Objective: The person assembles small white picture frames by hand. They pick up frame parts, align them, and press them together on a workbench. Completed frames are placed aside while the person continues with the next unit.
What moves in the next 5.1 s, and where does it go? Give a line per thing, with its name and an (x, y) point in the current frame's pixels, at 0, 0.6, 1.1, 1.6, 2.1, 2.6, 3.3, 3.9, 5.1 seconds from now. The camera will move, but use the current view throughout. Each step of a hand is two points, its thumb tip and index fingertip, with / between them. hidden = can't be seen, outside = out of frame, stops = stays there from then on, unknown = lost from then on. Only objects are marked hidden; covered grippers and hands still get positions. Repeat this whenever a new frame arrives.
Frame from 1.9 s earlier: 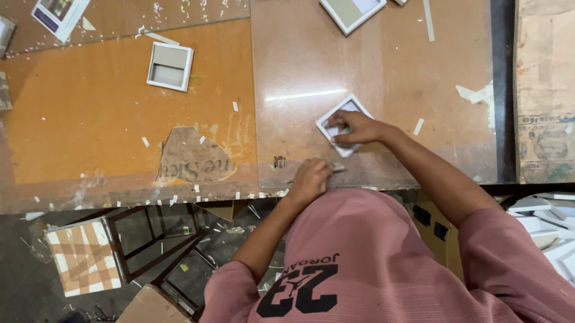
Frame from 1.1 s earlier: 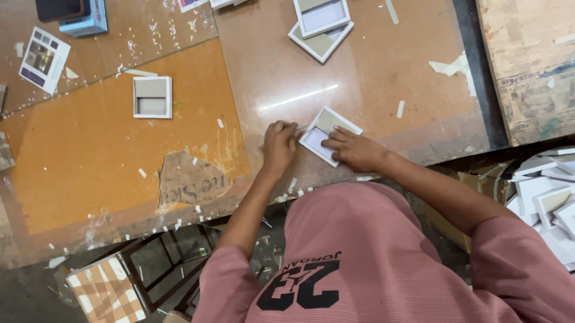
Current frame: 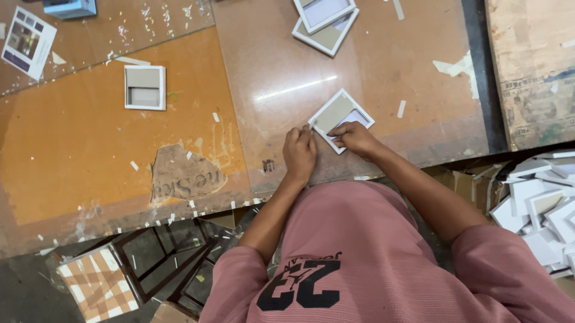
small white picture frame: (341, 120) (341, 117) (342, 113) (344, 122) (342, 120) (340, 114) (342, 110) (327, 141) (328, 132)
flat hand file tool: (308, 128) (306, 121) hidden hidden hidden hidden hidden (317, 143) (310, 101)
left hand: (311, 132)/(309, 126) (310, 131)/(312, 125) (310, 132)/(311, 121) (312, 136)/(314, 124) (309, 131)/(310, 119) (307, 130)/(309, 119) (321, 150)/(322, 145) (312, 146)/(314, 135) (305, 108)/(310, 94)
right hand: (338, 138)/(328, 136) (339, 136)/(329, 132) (337, 134)/(329, 130) (339, 135)/(329, 132) (338, 138)/(327, 133) (336, 139)/(327, 133) (336, 133)/(327, 127) (345, 143)/(335, 142) (342, 154)/(334, 142)

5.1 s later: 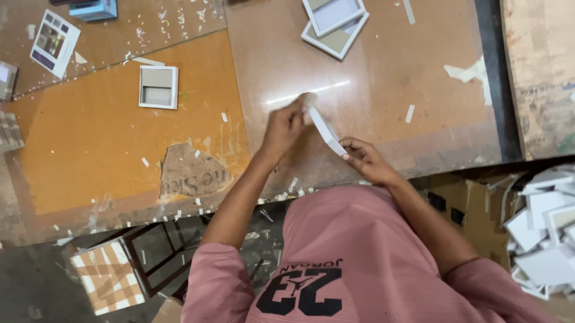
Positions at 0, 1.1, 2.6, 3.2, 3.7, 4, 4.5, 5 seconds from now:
small white picture frame: (327, 131) (345, 133) (326, 128) (324, 127) (324, 136) (322, 137) (325, 136) (313, 145)
flat hand file tool: (308, 100) (298, 92) (340, 146) (297, 93) (331, 132) (317, 127) (308, 112) (279, 151)
left hand: (303, 107)/(308, 94) (297, 108)/(302, 90) (324, 154)/(336, 133) (302, 112)/(305, 101) (321, 138)/(330, 117) (316, 127)/(317, 115) (323, 110)/(329, 104) (311, 149)/(314, 136)
right hand: (342, 153)/(335, 142) (356, 144)/(345, 131) (334, 156)/(333, 148) (341, 154)/(339, 140) (332, 157)/(330, 149) (332, 152)/(330, 139) (342, 166)/(350, 112) (329, 176)/(332, 127)

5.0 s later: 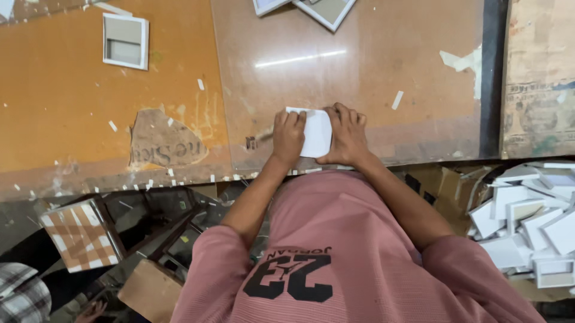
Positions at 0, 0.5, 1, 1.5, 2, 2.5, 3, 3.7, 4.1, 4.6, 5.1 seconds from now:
small white picture frame: (310, 133) (309, 137) (356, 120) outside outside outside hidden hidden hidden hidden hidden
small white picture frame: outside outside outside outside outside (326, 112) (328, 105) (310, 119) (300, 123) (316, 125) (313, 128)
flat hand file tool: (272, 134) (314, 106) (287, 167) (251, 139) (273, 146) (339, 121) (323, 128) (275, 98) (296, 116) (324, 119) (305, 117)
left hand: (306, 134)/(310, 121) (310, 120)/(315, 112) (278, 174)/(287, 163) (253, 142)/(248, 134) (273, 148)/(268, 142) (322, 127)/(336, 108) (312, 130)/(319, 119) (285, 108)/(280, 94) (312, 133)/(306, 116) (316, 127)/(322, 104) (315, 126)/(307, 111)
right hand: (321, 164)/(329, 113) (318, 163)/(334, 107) (359, 148)/(380, 113) (461, 155)/(508, 142) (305, 34)/(314, 17) (342, 133)/(336, 115) (335, 131)/(328, 126) (329, 132)/(331, 132) (321, 149)/(325, 114) (331, 139)/(326, 126) (327, 154)/(328, 112)

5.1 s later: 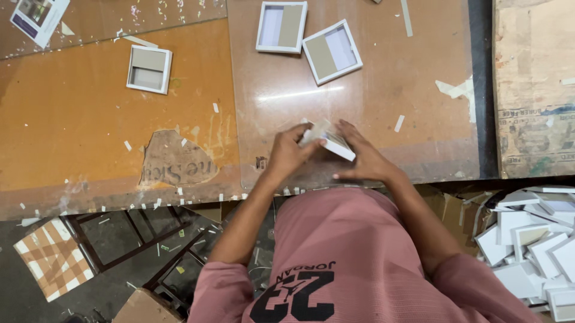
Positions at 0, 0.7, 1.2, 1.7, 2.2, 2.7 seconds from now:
small white picture frame: (331, 142) (324, 144) (338, 160) (332, 148) (323, 130) (320, 131)
flat hand file tool: (315, 133) (337, 146) (318, 138) (288, 116) (311, 103) (281, 132)
left hand: (325, 142)/(316, 126) (327, 156)/(326, 133) (330, 150)/(325, 137) (287, 122)/(287, 128) (327, 100)/(330, 94) (309, 118)/(312, 108)
right hand: (334, 169)/(336, 129) (342, 165)/(328, 150) (340, 185)/(326, 152) (339, 158)/(343, 140) (337, 157)/(345, 100) (330, 157)/(326, 114)

